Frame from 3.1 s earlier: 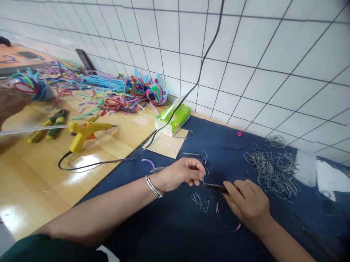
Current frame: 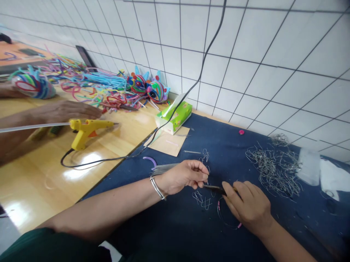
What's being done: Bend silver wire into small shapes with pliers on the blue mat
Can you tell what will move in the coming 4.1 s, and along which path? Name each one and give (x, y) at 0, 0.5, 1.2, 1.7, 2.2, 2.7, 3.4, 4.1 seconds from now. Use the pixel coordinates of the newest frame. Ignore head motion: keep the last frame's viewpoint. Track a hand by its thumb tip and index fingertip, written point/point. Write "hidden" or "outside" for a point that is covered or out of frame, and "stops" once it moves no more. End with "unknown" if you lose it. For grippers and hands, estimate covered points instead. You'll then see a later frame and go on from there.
yellow and black needle-nose pliers: (220, 189) (221, 190) (220, 189) (219, 189) (219, 193) (218, 192) (231, 177) (232, 179)
small bent silver wire: (206, 183) (206, 184) (206, 183) (206, 179) hidden hidden (207, 168) (205, 164)
left hand: (209, 177)/(208, 174) (209, 179)/(209, 174) (208, 178)/(207, 172) (207, 175)/(208, 172) (209, 177)/(211, 177) (208, 177)/(212, 178) (203, 165)/(210, 160) (215, 194)/(214, 194)
right hand: (227, 193)/(223, 185) (229, 193)/(223, 185) (229, 193)/(224, 186) (223, 195)/(222, 187) (221, 197)/(221, 192) (220, 198)/(220, 193) (229, 182)/(231, 177) (228, 182)/(230, 177)

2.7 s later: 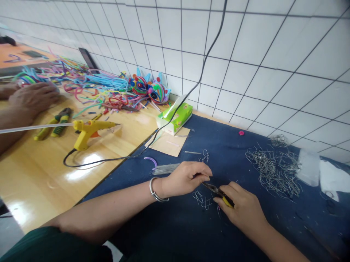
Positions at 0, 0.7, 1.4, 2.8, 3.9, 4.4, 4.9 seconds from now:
yellow and black needle-nose pliers: (218, 192) (231, 178) (232, 179) (231, 186) (231, 186) (231, 186) (226, 183)
small bent silver wire: (213, 191) (213, 191) (213, 192) (218, 188) (219, 187) (218, 186) (210, 173)
left hand: (208, 177)/(212, 178) (204, 165)/(210, 160) (215, 194)/(214, 194) (218, 186)/(219, 188) (220, 186)/(216, 190) (220, 184)/(216, 188) (210, 169)/(210, 170)
right hand: (220, 198)/(220, 193) (229, 182)/(231, 177) (228, 182)/(230, 177) (218, 192)/(221, 197) (223, 190)/(223, 199) (221, 189)/(222, 200) (228, 195)/(229, 179)

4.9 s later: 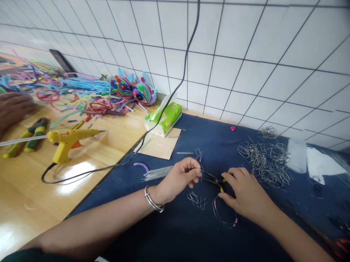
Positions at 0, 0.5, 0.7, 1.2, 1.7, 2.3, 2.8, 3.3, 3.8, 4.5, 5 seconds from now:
yellow and black needle-nose pliers: (219, 181) (220, 178) (222, 174) (236, 172) (234, 171) (236, 180) (229, 180) stops
small bent silver wire: (202, 173) (203, 177) (203, 179) (205, 174) (218, 174) (217, 173) (215, 173) (213, 177) stops
left hand: (201, 170)/(201, 170) (203, 173)/(205, 173) (205, 175)/(205, 176) (204, 171)/(203, 174) (217, 170)/(216, 171) (216, 167)/(215, 169) (212, 169)/(212, 174) (214, 170)/(214, 174) stops
right hand: (222, 192)/(222, 176) (225, 184)/(225, 182) (226, 180)/(225, 178) (230, 171)/(228, 170) (236, 173)/(230, 170) (230, 182)/(228, 174) (227, 189)/(231, 177) (230, 188)/(231, 178) stops

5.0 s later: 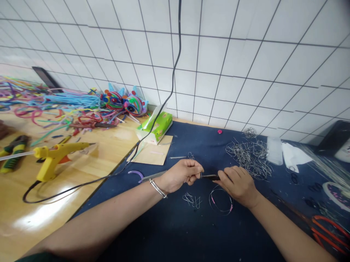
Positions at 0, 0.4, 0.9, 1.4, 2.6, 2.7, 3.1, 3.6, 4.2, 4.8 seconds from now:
yellow and black needle-nose pliers: (216, 175) (215, 176) (217, 181) (216, 181) (214, 179) (214, 179) (213, 179) (212, 178) (213, 184) (214, 175)
small bent silver wire: (202, 175) (201, 175) (204, 177) (204, 177) (201, 176) (201, 176) (201, 175) (200, 172) (195, 171) (191, 171)
left hand: (203, 168)/(202, 172) (203, 168)/(202, 171) (199, 174)/(205, 177) (199, 174)/(206, 176) (203, 170)/(202, 173) (203, 171)/(202, 173) (203, 170)/(202, 173) (200, 167)/(203, 168) (197, 172)/(205, 173) (192, 173)/(194, 173)
right hand: (219, 182)/(219, 173) (219, 182)/(218, 174) (216, 187)/(216, 182) (215, 187)/(216, 183) (219, 182)/(217, 176) (219, 182)/(217, 176) (219, 183)/(217, 176) (215, 184)/(215, 178) (211, 190)/(215, 189) (214, 179)/(216, 177)

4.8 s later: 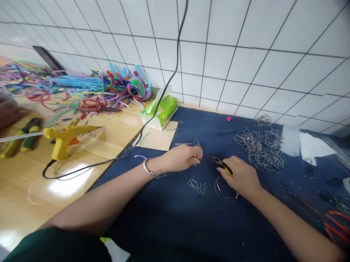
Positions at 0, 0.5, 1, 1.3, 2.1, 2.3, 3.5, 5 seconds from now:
yellow and black needle-nose pliers: (221, 164) (221, 165) (222, 164) (222, 164) (222, 164) (221, 166) (220, 168) (220, 171)
small bent silver wire: (203, 188) (203, 188) (204, 191) (208, 183) (204, 162) (203, 165) (202, 167) (206, 166)
left hand: (199, 160)/(200, 161) (202, 189)/(200, 188) (202, 192)/(199, 192) (197, 183)/(201, 187) (205, 156)/(202, 161) (205, 159)/(202, 163) (204, 161)/(202, 162) (203, 163)/(207, 165)
right hand: (221, 168)/(224, 166) (221, 168)/(224, 166) (221, 168)/(224, 166) (222, 168)/(224, 165) (226, 170)/(225, 163) (226, 171)/(224, 164) (225, 173)/(224, 165) (220, 175)/(220, 172)

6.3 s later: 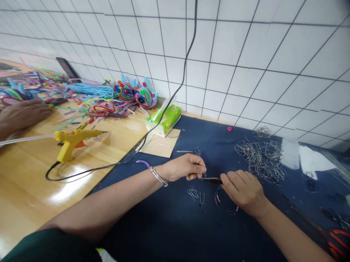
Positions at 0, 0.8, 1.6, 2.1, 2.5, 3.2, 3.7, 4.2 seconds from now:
yellow and black needle-nose pliers: (218, 180) (218, 178) (220, 175) (222, 172) (222, 173) (222, 173) (221, 173) (220, 176)
small bent silver wire: (204, 176) (205, 172) (201, 165) (200, 167) (199, 166) hidden hidden hidden
small bent silver wire: (202, 199) (202, 199) (202, 199) (202, 199) (204, 200) (205, 168) (206, 169) (205, 171)
left hand: (208, 170)/(204, 173) (206, 167)/(209, 168) (203, 159)/(204, 162) (201, 169)/(204, 166) (205, 202)/(202, 205) (208, 161)/(208, 164) (207, 163)/(205, 166) (207, 165)/(206, 168)
right hand: (225, 183)/(222, 177) (221, 183)/(221, 180) (221, 179)/(223, 177) (223, 177)/(225, 175) (223, 176)/(224, 174) (224, 176)/(224, 174) (225, 179)/(225, 171) (224, 181)/(225, 174)

